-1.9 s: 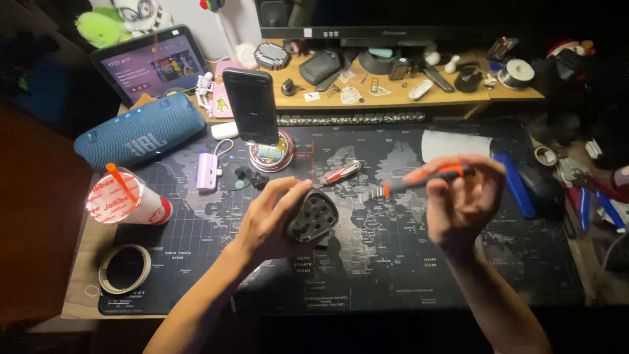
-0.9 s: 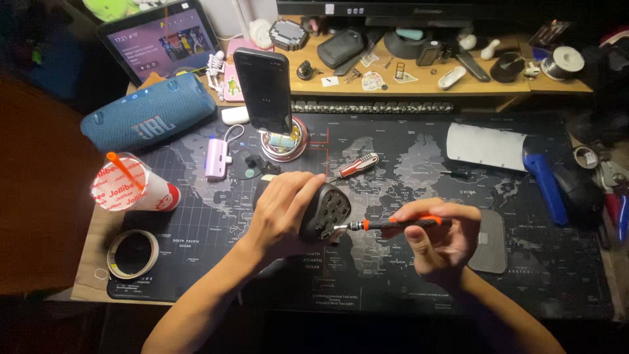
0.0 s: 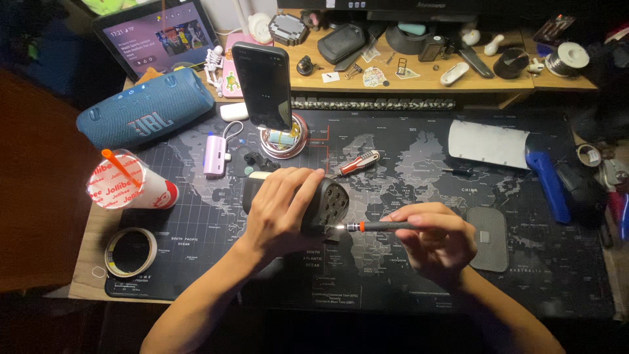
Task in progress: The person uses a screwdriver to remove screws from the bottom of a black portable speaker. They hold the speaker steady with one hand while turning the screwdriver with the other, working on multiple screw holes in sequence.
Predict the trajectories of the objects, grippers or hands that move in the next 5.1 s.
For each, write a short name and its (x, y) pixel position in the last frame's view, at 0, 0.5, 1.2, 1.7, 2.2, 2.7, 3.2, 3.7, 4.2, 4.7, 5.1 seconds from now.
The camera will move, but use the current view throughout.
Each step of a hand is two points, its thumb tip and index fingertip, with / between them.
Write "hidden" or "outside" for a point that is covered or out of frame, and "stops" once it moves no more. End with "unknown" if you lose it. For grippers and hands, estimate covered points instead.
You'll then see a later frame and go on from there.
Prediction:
black portable speaker: (295, 201) (290, 201) (284, 199) (281, 194) stops
orange and black screwdriver: (385, 226) (385, 230) (383, 224) (376, 215) stops
left hand: (322, 197)/(331, 167) (329, 208)/(328, 171) (315, 191)/(328, 170) (324, 203)/(320, 163) (319, 200)/(323, 165) (335, 211)/(321, 164) (326, 202)/(320, 165) (331, 212)/(324, 167) (315, 193)/(328, 171) stops
right hand: (397, 233)/(410, 222) (391, 239)/(401, 232) (395, 231)/(397, 227) (381, 218)/(384, 213) (379, 218)/(382, 211) (378, 219)/(381, 211) (380, 220)/(381, 209) (381, 221)/(380, 205) (383, 217)/(386, 212) stops

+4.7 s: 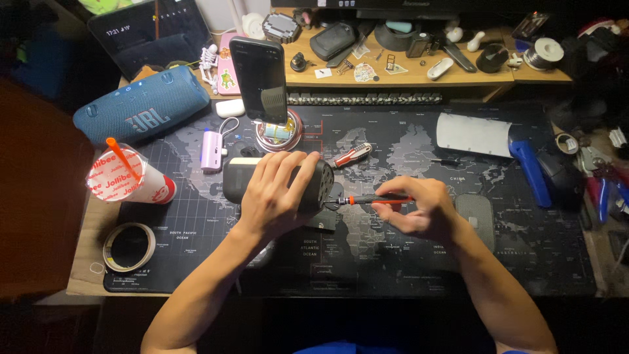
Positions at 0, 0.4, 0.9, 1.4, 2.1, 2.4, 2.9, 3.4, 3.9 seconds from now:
left hand: (315, 183)/(319, 155) (310, 183)/(318, 155) (322, 189)/(317, 156) (321, 187)/(317, 154) (313, 177)/(318, 155) (312, 179)/(316, 151) (314, 178)/(317, 155) (327, 192)/(318, 152) (314, 177)/(325, 153)

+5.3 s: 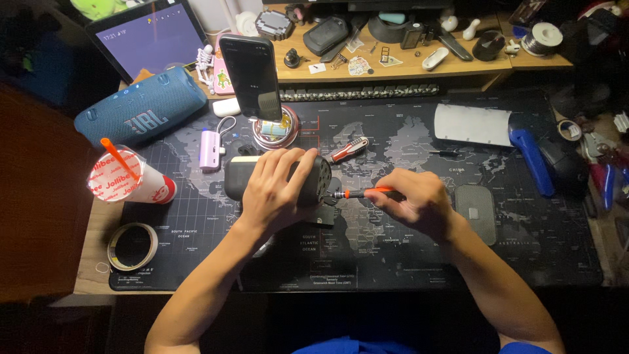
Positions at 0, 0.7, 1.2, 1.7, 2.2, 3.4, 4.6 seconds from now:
left hand: (305, 170)/(317, 151) (318, 182)/(311, 149) (312, 174)/(317, 148) (330, 198)/(312, 148) (328, 198)/(312, 147) (335, 203)/(314, 151) (333, 202)/(312, 149)
right hand: (371, 192)/(378, 191) (374, 197)/(373, 189) (375, 194)/(376, 190) (370, 198)/(383, 191) (368, 195)/(378, 188) (369, 197)/(375, 183) (365, 198)/(372, 177)

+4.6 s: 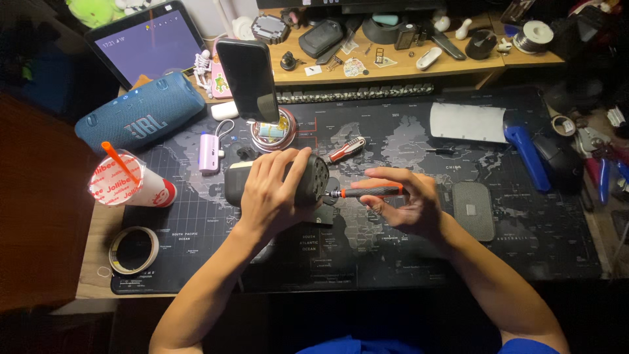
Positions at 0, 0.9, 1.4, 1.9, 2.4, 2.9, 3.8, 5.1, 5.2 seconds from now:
left hand: (331, 201)/(309, 149) (329, 197)/(310, 149) (325, 190)/(316, 152) (329, 201)/(309, 149) (317, 183)/(315, 150) (324, 188)/(312, 149) (322, 186)/(316, 150) (326, 197)/(312, 151) (326, 196)/(313, 151)
right hand: (362, 195)/(368, 175) (362, 198)/(369, 167) (361, 197)/(373, 164) (365, 195)/(373, 181) (363, 196)/(377, 176) (363, 196)/(370, 178) (363, 195)/(374, 188) stops

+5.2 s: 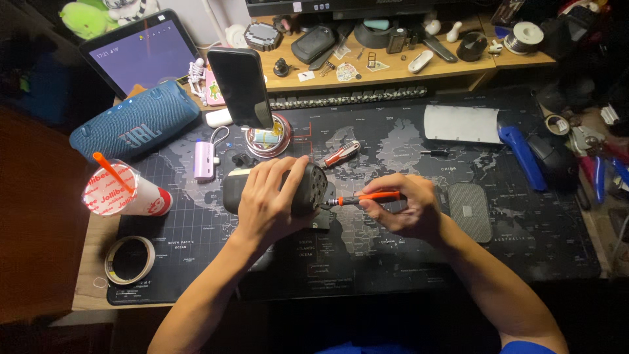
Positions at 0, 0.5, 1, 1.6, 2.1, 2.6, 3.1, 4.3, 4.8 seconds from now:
left hand: (322, 203)/(307, 157) (324, 204)/(304, 157) (312, 191)/(309, 157) (320, 198)/(308, 157) (319, 197)/(311, 159) (321, 198)/(307, 157) (323, 201)/(305, 156) (322, 204)/(304, 159) (317, 203)/(307, 160)
right hand: (362, 199)/(368, 192) (362, 201)/(363, 178) (362, 199)/(365, 171) (360, 201)/(365, 178) (363, 199)/(367, 182) (360, 200)/(364, 186) (361, 199)/(367, 191) stops

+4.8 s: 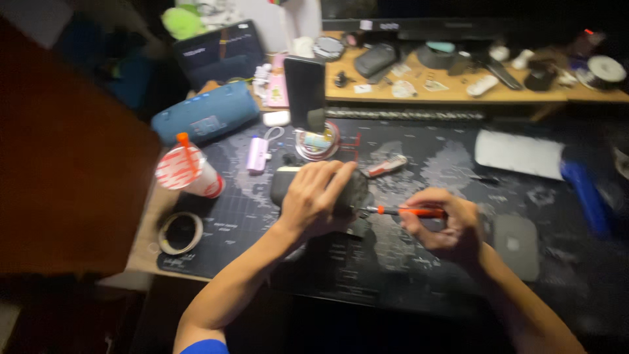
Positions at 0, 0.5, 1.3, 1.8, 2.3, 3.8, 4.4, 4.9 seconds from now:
right hand: (401, 214)/(408, 205) (407, 212)/(410, 190) (404, 210)/(405, 192) (406, 208)/(408, 196) (406, 208)/(408, 183) (403, 209)/(407, 190) (402, 209)/(407, 194) (400, 212)/(408, 201)

